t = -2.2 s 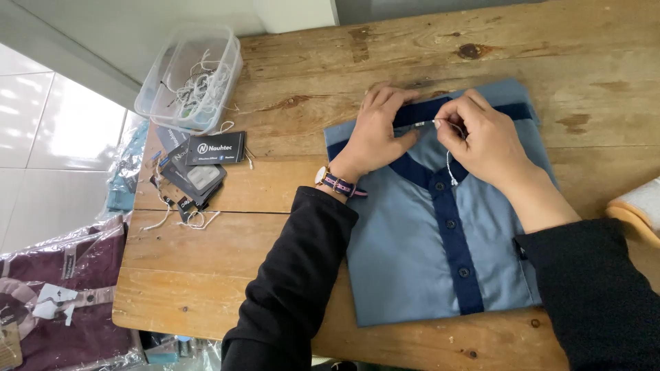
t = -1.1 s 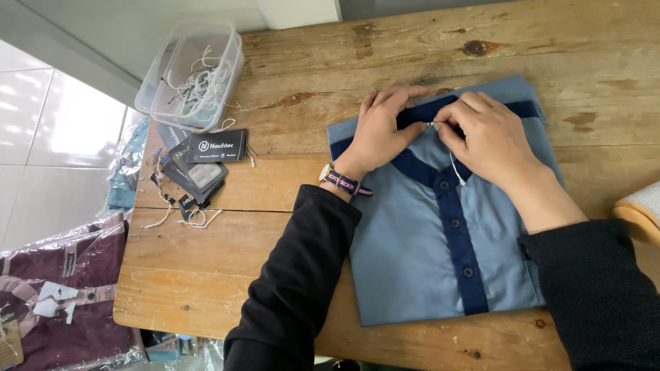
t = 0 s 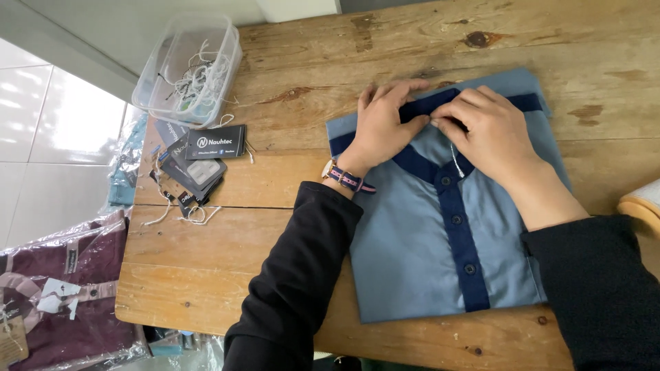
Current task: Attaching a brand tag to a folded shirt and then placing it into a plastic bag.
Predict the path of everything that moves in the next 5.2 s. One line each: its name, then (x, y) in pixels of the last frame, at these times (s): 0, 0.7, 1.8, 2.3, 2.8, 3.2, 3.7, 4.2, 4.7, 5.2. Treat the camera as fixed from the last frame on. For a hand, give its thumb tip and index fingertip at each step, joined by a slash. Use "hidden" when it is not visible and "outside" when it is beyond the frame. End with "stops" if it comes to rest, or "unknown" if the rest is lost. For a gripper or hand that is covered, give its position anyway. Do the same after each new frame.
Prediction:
white tag string: (452, 150) (450, 148) (472, 156) (466, 149) (460, 142) (455, 136) (451, 139) stops
wooden toothpick: (251, 145) (251, 145) hidden (253, 148) (272, 125) (429, 57) (449, 119) (444, 120) (444, 120) (436, 120)
left hand: (427, 119)/(429, 85) (416, 126)/(427, 87) (438, 116)/(440, 112) (394, 102)/(391, 86) (407, 104)/(399, 73) (432, 121)/(437, 82) (426, 122)/(431, 86) (431, 119)/(436, 82) (429, 123)/(436, 83) (420, 128)/(425, 89)
right hand: (438, 117)/(439, 115) (435, 117)/(439, 118) (377, 126)/(364, 103) (255, 150)/(266, 142) (287, 132)/(295, 131) (445, 67)/(439, 57) (461, 123)/(456, 119) (455, 119)/(458, 121) (452, 119)/(455, 121) (447, 120)/(447, 120)

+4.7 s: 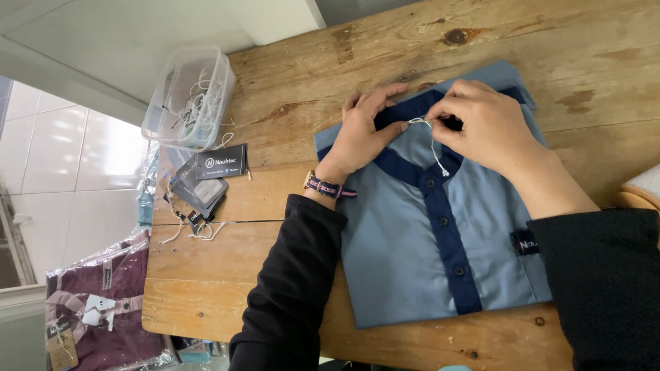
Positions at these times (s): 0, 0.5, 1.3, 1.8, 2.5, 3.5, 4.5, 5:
white tag string: (433, 140) (430, 140) (422, 134) (419, 126) (411, 122) (407, 119) (417, 112) (412, 116)
wooden toothpick: (423, 121) (414, 121) (433, 106) (440, 117) (437, 118) (440, 117) (445, 105) (436, 109)
left hand: (408, 125)/(408, 85) (400, 130)/(398, 93) (397, 120)/(397, 120) (393, 125)/(392, 127) (395, 121)/(400, 117) (383, 108)/(383, 99) (316, 132)/(313, 123) (204, 191)/(192, 157)
right hand: (432, 119)/(435, 120) (426, 120)/(426, 120) (447, 112)/(441, 109) (423, 141)/(437, 128) (428, 132)/(438, 131) (432, 130)/(442, 128) (450, 113)/(453, 116) (442, 121)/(443, 122)

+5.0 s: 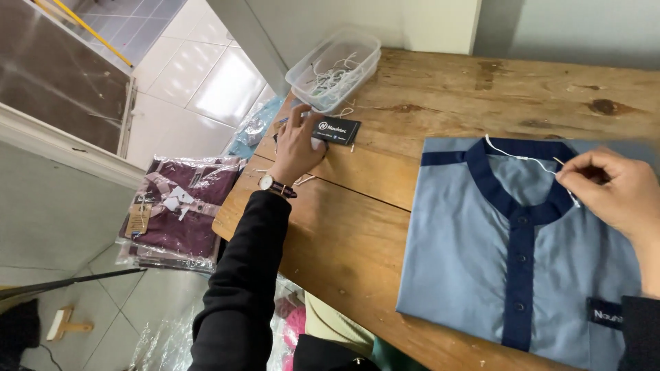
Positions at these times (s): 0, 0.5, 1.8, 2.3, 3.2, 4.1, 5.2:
white tag string: (532, 160) (532, 160) (553, 163) (548, 166) (545, 159) (533, 157) (535, 158)
black Nauhtec brand tag: (336, 130) (340, 127) (518, 214) (513, 215) (512, 214) (514, 212) (495, 183)
left hand: (316, 145)/(322, 114) (325, 139)/(326, 126) (545, 186)/(572, 157) (546, 167)/(551, 160) (538, 154)/(536, 152) (524, 155)/(527, 144) (511, 167)/(526, 148)
right hand: (562, 175)/(562, 177) (561, 177)/(559, 179) (558, 172)/(561, 165) (555, 165)/(557, 161) (537, 163)/(541, 151) (548, 153)/(549, 155) (541, 156)/(541, 165)

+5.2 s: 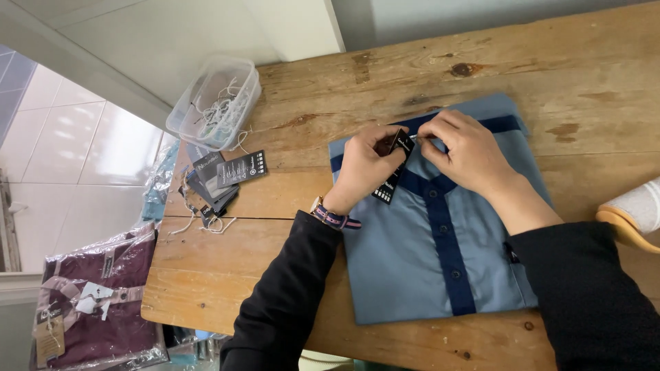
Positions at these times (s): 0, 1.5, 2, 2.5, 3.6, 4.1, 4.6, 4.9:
black Nauhtec brand tag: (393, 168) (399, 167) (409, 169) (397, 168) stops

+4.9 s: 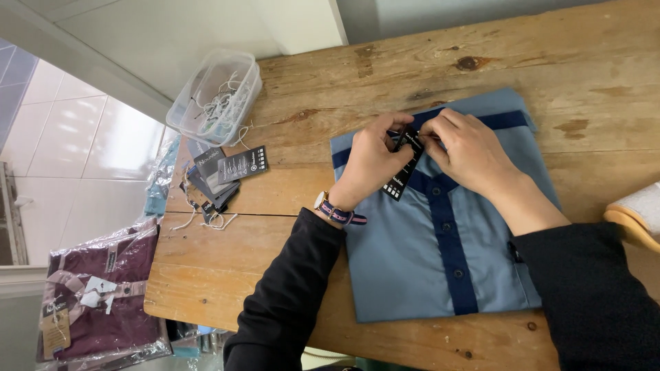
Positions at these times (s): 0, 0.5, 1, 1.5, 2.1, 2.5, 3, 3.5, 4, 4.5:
white tag string: hidden hidden hidden (423, 133) (418, 131) (418, 131) (419, 132) (419, 133) (417, 147) (416, 136)
black Nauhtec brand tag: (403, 166) (403, 166) (405, 164) (404, 165) (398, 166) (396, 165) (395, 167) (403, 171) (418, 187) (420, 188)
left hand: (406, 149)/(412, 119) (407, 148)/(415, 120) (409, 147)/(415, 119) (413, 145)/(419, 117) (411, 144)/(416, 124) (414, 145)/(421, 125) (410, 144)/(421, 126) (415, 141)/(417, 126) (393, 126)/(399, 113) (410, 144)/(410, 129)
right hand: (420, 137)/(428, 136) (419, 136)/(425, 135) (424, 131)/(424, 133) (423, 137)/(420, 123) (421, 141)/(425, 140) (421, 143)/(424, 139) (420, 150)/(425, 143) (425, 152)/(429, 142) (426, 158)/(430, 146) (426, 154)/(427, 153)

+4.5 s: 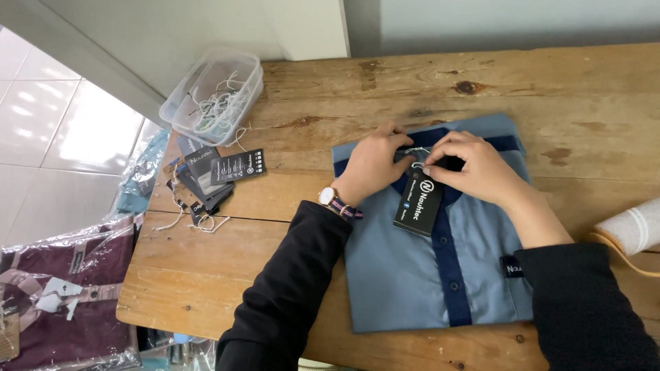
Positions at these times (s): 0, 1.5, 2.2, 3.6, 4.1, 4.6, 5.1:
white tag string: (417, 151) (440, 133) (430, 151) hidden (433, 149) (426, 152) (417, 148)
black Nauhtec brand tag: (420, 202) (436, 179) (445, 175) hidden (451, 174) (443, 176) (441, 175)
left hand: (410, 159)/(411, 145) (434, 149)/(435, 137) (426, 147)/(429, 144) (425, 148)/(420, 152) (432, 149)/(429, 144) (424, 148)/(427, 144) (419, 140)/(420, 135)
right hand: (428, 170)/(428, 168) (437, 133)/(439, 129) (430, 159)/(430, 151) (305, 142)/(291, 137) (435, 161)/(432, 142) (436, 147)/(434, 143) (432, 147)/(429, 144)

